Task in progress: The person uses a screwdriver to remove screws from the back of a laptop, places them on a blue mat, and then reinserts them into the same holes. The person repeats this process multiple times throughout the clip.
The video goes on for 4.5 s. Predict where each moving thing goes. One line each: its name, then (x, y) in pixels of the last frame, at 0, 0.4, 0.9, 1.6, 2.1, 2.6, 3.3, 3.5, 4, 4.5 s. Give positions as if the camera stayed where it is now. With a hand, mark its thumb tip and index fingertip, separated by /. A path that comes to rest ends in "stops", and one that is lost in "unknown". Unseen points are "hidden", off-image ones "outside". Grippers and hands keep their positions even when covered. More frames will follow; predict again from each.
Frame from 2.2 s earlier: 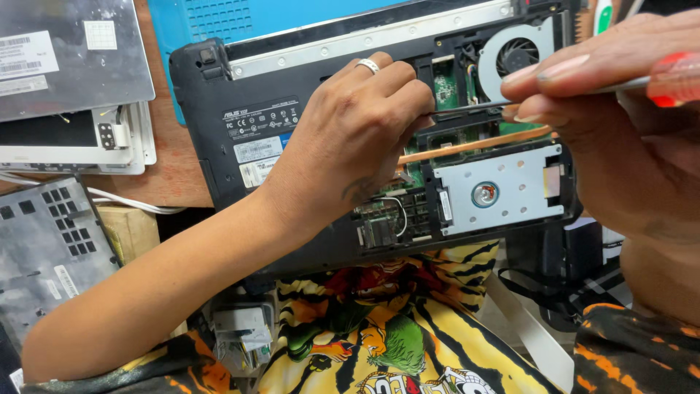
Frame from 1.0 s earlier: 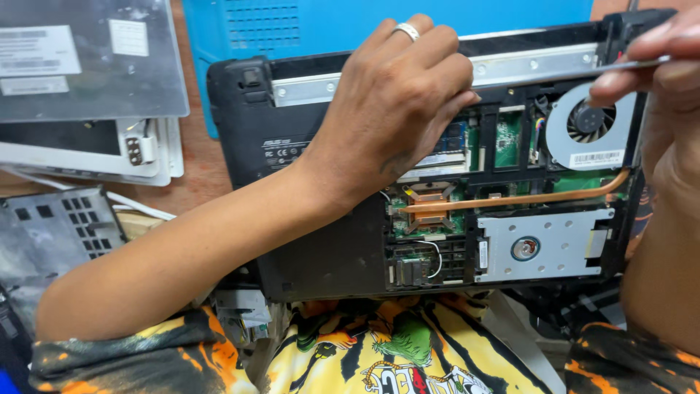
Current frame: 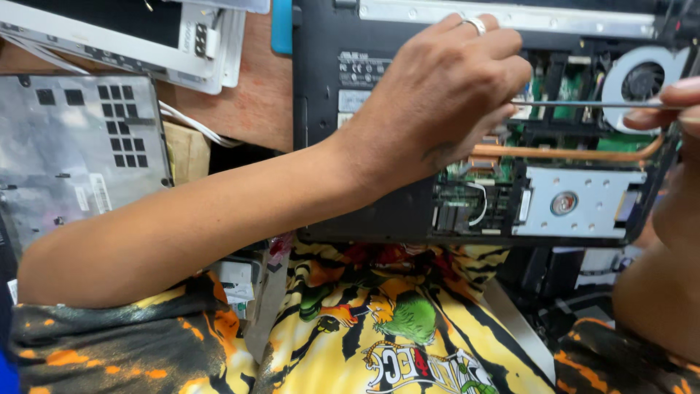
red-handled screwdriver: (623, 105) (630, 184) (551, 246) (510, 282) (487, 309) (483, 288) (491, 304) (485, 286) (453, 291) (480, 272)
left hand: (505, 107)/(493, 95) (461, 179)/(445, 172) (405, 232)/(387, 229) (387, 234)/(384, 233) (350, 244)/(374, 240) (371, 254)/(396, 256) (403, 266)/(406, 255) (403, 259)/(407, 252) (402, 261)/(396, 253) (405, 260)/(402, 252)
right hand: (692, 135)/(671, 129) (604, 179)/(626, 179) (475, 231)/(485, 232) (451, 259)/(457, 261) (455, 278)/(441, 290) (431, 270)/(427, 269) (401, 281)/(419, 266) (419, 288)/(419, 274) (424, 285)/(415, 272) (432, 267)/(424, 261)

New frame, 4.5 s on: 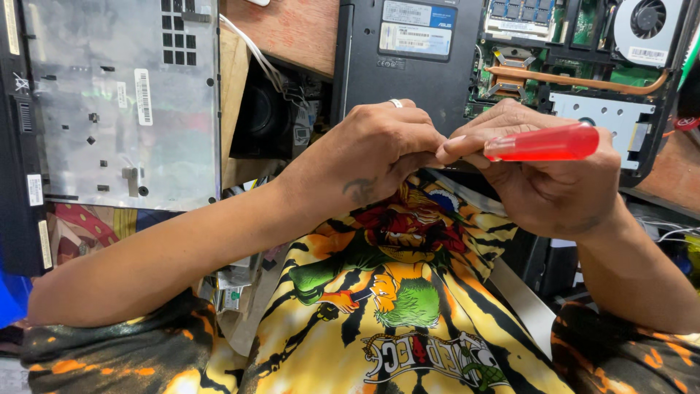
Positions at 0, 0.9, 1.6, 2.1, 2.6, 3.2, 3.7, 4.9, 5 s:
red-handled screwdriver: (514, 147) (518, 184) (492, 185) (497, 186) (523, 179) (521, 166) (531, 175) (604, 191) (548, 194)
left hand: (436, 163)/(434, 154) (410, 142)/(419, 132) (435, 172)/(434, 158) (445, 170)/(447, 162) (415, 167)/(457, 159) (411, 165)/(445, 157) (402, 166)/(444, 159) (397, 169)/(436, 110) (400, 166)/(439, 109)
right hand: (465, 156)/(461, 143) (487, 168)/(453, 142) (425, 184)/(459, 154) (516, 201)/(541, 178) (500, 181)/(546, 152) (498, 176)/(556, 135) (480, 187)/(536, 125) (540, 197)/(567, 165) (515, 194)/(534, 166)

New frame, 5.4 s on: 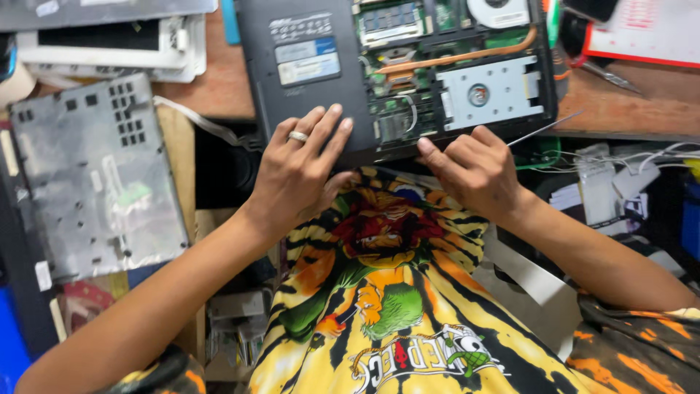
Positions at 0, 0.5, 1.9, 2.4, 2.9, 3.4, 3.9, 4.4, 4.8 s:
black ASUS laptop with open underside: (399, 55) (389, 57) (385, 49) (378, 75) (382, 80) (388, 86) (408, 21) (400, 40) (400, 40)
red-handled screwdriver: (514, 141) (570, 138) (582, 121) (581, 129) (590, 131) (598, 129) hidden hidden hidden
left hand: (346, 176)/(346, 122) (400, 156)/(404, 136) outside outside outside outside outside outside outside
right hand: (433, 160)/(423, 142) (524, 129)/(545, 113) (543, 115)/(548, 107) (539, 134)/(547, 133) (547, 140)/(551, 138) (558, 140)/(561, 130) (611, 106)/(612, 90) (611, 63)/(612, 49) outside

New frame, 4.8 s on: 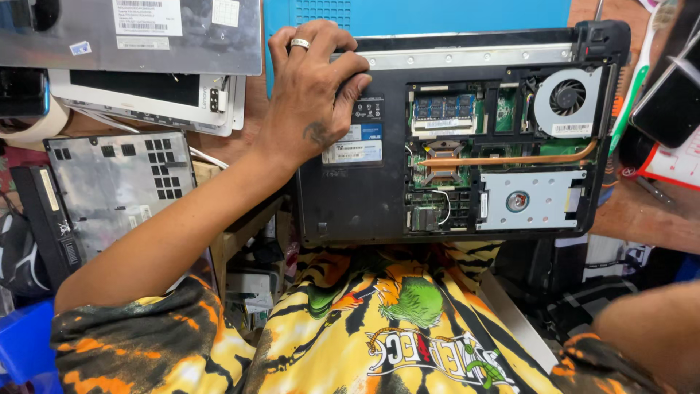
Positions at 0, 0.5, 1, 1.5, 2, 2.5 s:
left hand: (368, 78)/(365, 72) (361, 74)/(358, 74) (361, 79)/(357, 76) outside outside outside
right hand: (654, 160)/(661, 139) (638, 35)/(637, 17) unknown

